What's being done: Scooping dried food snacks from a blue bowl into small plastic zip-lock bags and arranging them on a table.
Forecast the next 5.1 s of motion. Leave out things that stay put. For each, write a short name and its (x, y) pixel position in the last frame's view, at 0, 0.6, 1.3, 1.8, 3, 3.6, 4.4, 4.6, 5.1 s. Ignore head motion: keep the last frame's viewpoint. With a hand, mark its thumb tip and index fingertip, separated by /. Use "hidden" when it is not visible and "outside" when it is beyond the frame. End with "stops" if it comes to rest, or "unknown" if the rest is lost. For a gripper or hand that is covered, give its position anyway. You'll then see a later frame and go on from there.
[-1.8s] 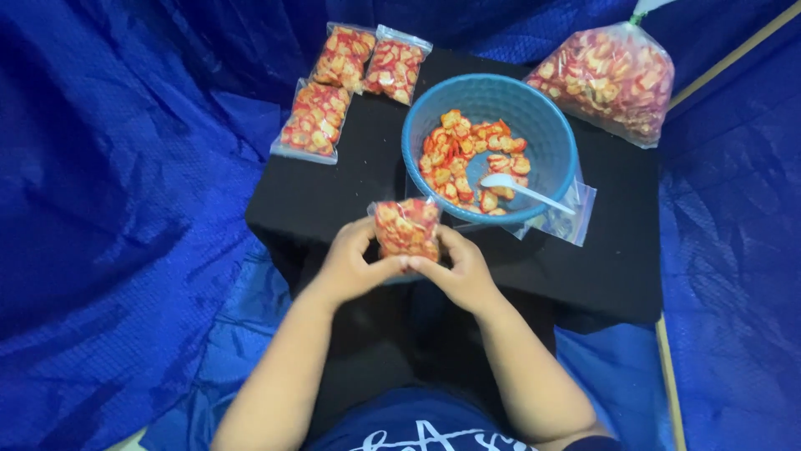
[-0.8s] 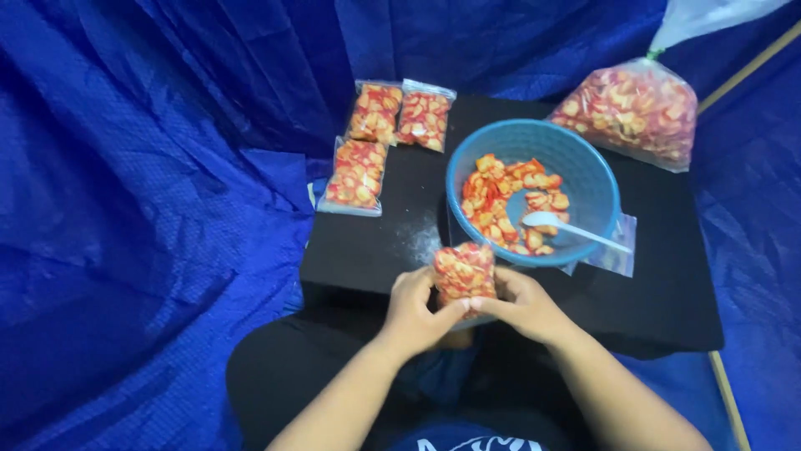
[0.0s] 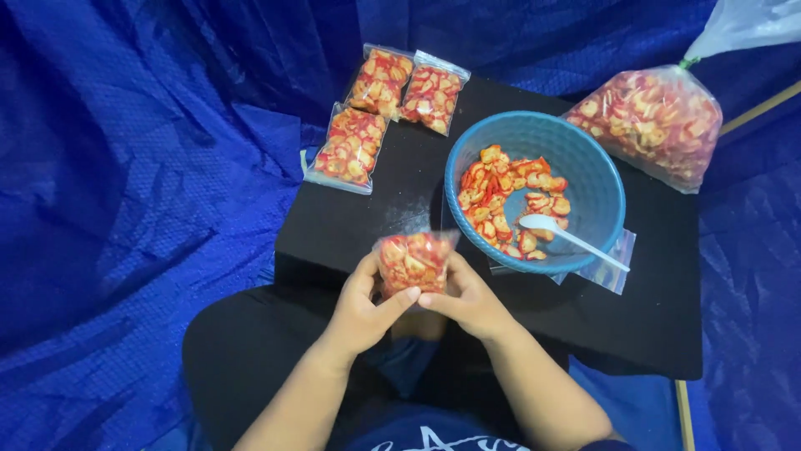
small snack-filled zip-lock bag: (414, 264) (399, 250) (402, 249) (401, 252) (400, 246) (404, 221) (401, 224) stops
left hand: (422, 294)/(405, 261) (409, 269)/(395, 239) (403, 265)/(398, 242) (397, 330)/(395, 331) (368, 249)/(366, 187) (402, 239)/(398, 206) (390, 224)/(393, 214) (378, 211)/(390, 208) (348, 188)/(368, 181)
right hand: (416, 304)/(418, 259) (411, 288)/(412, 248) (415, 282)/(412, 252) (418, 287)/(410, 256) (412, 283)/(411, 246) (413, 250)/(423, 214) (413, 246)/(418, 220) (406, 252)/(412, 223) (405, 253)/(417, 222)

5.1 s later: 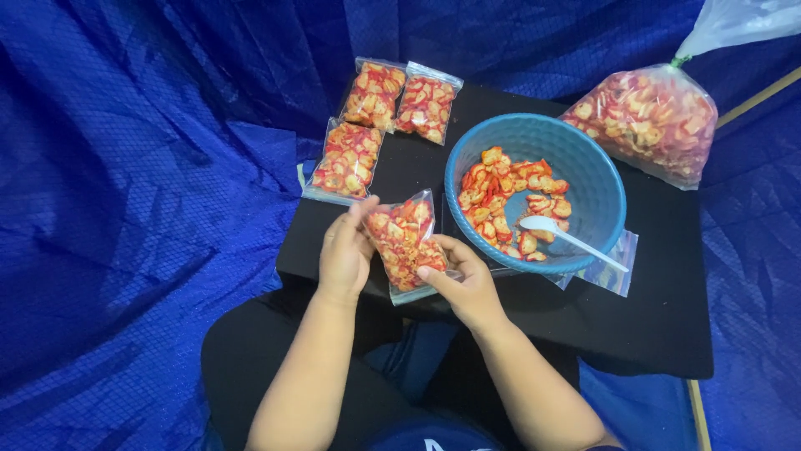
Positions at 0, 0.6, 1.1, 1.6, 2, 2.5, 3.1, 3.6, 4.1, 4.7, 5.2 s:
small snack-filled zip-lock bag: (405, 244) (408, 242) (407, 268) (408, 231) (412, 219) (407, 235) (390, 237) (414, 192) (411, 168) stops
left hand: (353, 208)/(373, 199) (341, 203)/(362, 188) (401, 267)/(409, 227) (405, 247)/(397, 200) (401, 240)/(389, 194) (408, 248)/(399, 226) (361, 245)/(366, 202) (411, 240)/(411, 192) (391, 212)/(405, 176) (396, 214)/(386, 175) (394, 220)/(389, 180)
right hand: (414, 273)/(425, 240) (415, 277)/(428, 241) (439, 268)/(429, 256) (423, 267)/(440, 219) (412, 274)/(424, 226) (430, 267)/(436, 250) (399, 291)/(400, 272) (417, 285)/(420, 267) (463, 271)/(468, 256) (442, 277)/(449, 253) (436, 286)/(433, 268)

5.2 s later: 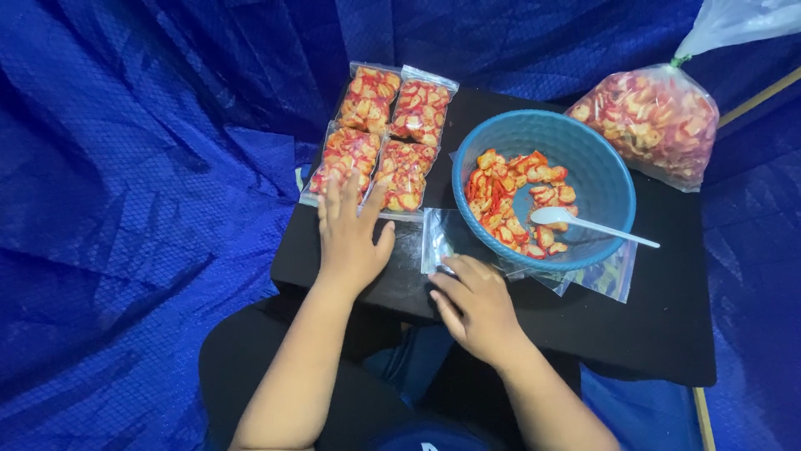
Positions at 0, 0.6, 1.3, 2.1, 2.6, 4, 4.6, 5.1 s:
blue plastic bowl of snacks: (543, 190) (543, 190) (543, 190) (543, 190) (543, 190) (573, 196) (685, 205) (701, 198)
empty clear zip-lock bag: hidden hidden hidden hidden hidden hidden (518, 221) (536, 234)
stack of empty zip-lock bags: (599, 273) (599, 273) (599, 273) (599, 273) (599, 273) (599, 273) (540, 234) (551, 244)
left hand: (390, 225)/(385, 186) (402, 235)/(396, 195) (403, 235)/(397, 196) (403, 234)/(398, 196) (403, 234)/(397, 196) (443, 239)/(429, 190) (514, 250)/(513, 211) (526, 295)/(546, 265)
right hand: (433, 291)/(430, 273) (429, 308)/(414, 293) (411, 313)/(405, 312) (443, 352)/(442, 352) (455, 298)/(442, 282) (614, 253)/(620, 280) (730, 294)/(713, 293) (740, 294)/(733, 311)

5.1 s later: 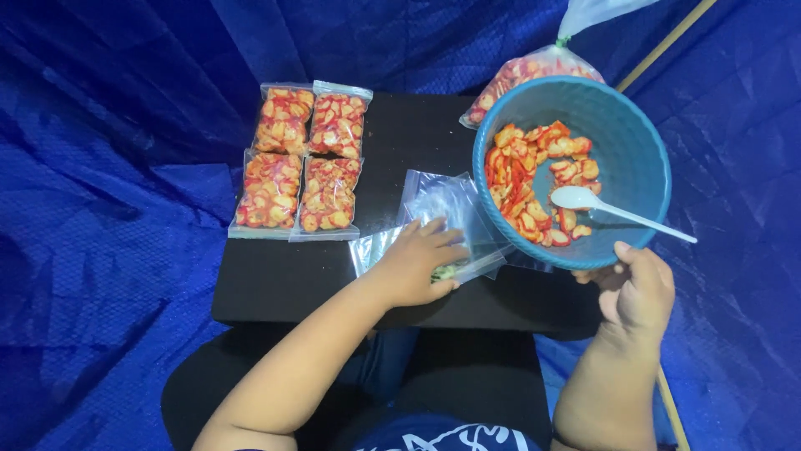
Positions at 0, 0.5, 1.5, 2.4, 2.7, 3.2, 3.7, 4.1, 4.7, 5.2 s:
blue plastic bowl of snacks: (572, 173) (481, 210) (572, 158) (529, 164) (509, 181) (465, 207) (488, 208) (509, 205) (473, 218) (466, 217)
empty clear zip-lock bag: (448, 228) (454, 230) (466, 235) (481, 263) (442, 248) (396, 264) (393, 267) (410, 279) (407, 289) (385, 300)
stack of empty zip-lock bags: (451, 238) (414, 272) (484, 245) (464, 250) (464, 260) (441, 306) stops
left hand: (449, 287)/(463, 255) (407, 292)/(399, 266) (469, 294)/(447, 233) (514, 334)/(507, 312) (440, 304)/(457, 291) (389, 297)/(395, 294) (399, 288)/(384, 256) (433, 282)/(418, 241) (397, 276)/(391, 264) (364, 339)/(369, 332)
right hand: (628, 252)/(625, 267) (534, 260)/(538, 284) (631, 233)/(629, 265) (588, 225)/(593, 257) (571, 233)/(581, 264) (528, 251)/(542, 276) (554, 257)/(562, 284) (576, 262)/(580, 291) (539, 265)/(549, 292) (534, 264)/(540, 281)

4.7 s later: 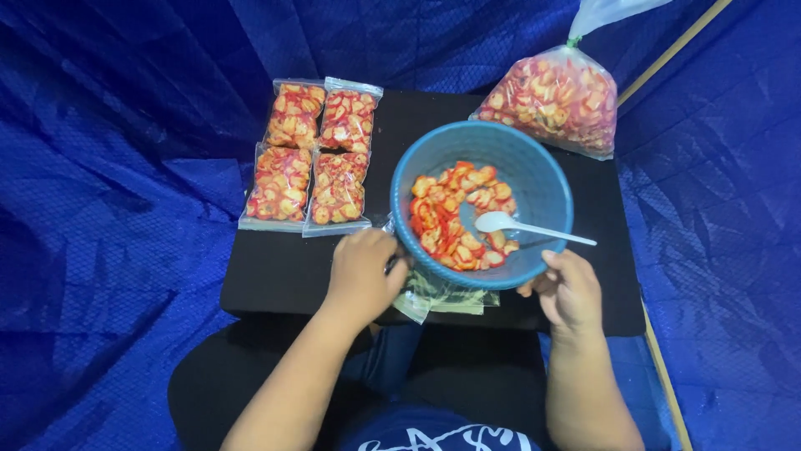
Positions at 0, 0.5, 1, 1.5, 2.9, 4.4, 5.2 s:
blue plastic bowl of snacks: (482, 205) (475, 204) (456, 205) stops
empty clear zip-lock bag: (416, 276) (395, 285) (338, 269) (366, 283) (354, 270) (338, 276) (343, 256)
left hand: (406, 263)/(400, 251) (374, 323)/(379, 317) (294, 279)/(317, 268) (346, 310)/(351, 292) (371, 311)/(367, 306) (374, 287)/(372, 294) (362, 292)/(356, 280)
right hand: (547, 254)/(556, 280) (542, 252)/(548, 269) (529, 258)/(534, 289) (392, 354)/(385, 325) (366, 308)/(361, 297) (356, 311)/(357, 289) (365, 298)/(362, 281)

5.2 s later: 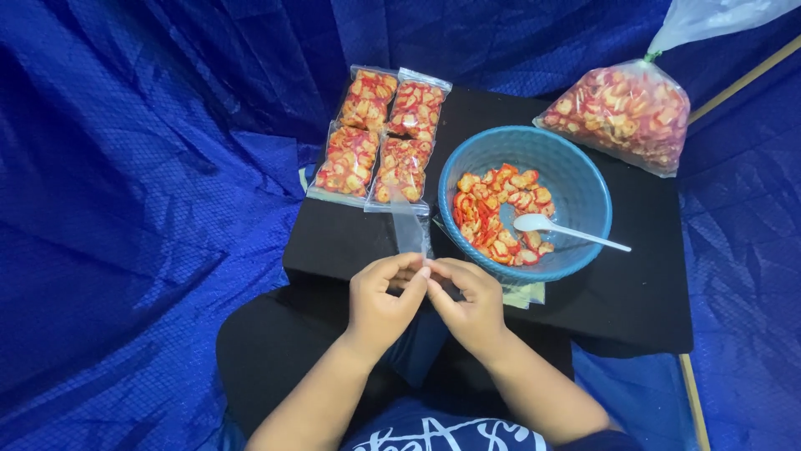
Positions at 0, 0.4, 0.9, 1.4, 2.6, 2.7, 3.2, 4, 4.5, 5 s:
empty clear zip-lock bag: (412, 236) (412, 238) (396, 251) (397, 251) (400, 258) (399, 260) (404, 244) (405, 241) (414, 243) (414, 246)
left hand: (426, 272)/(422, 259) (424, 269)/(423, 265) (429, 267)/(426, 275) (430, 266)/(423, 285) (421, 286)/(412, 307) (420, 289)/(412, 310) (419, 273)/(404, 299) (424, 265)/(414, 291) (427, 279)/(427, 282) (431, 269)/(424, 282)
right hand: (426, 279)/(426, 262) (425, 283)/(425, 264) (434, 276)/(428, 268) (434, 274)/(429, 271) (417, 310)/(420, 293) (418, 304)/(421, 295) (428, 276)/(423, 290) (430, 270)/(432, 286) (429, 272)/(427, 282) (430, 277)/(425, 287)

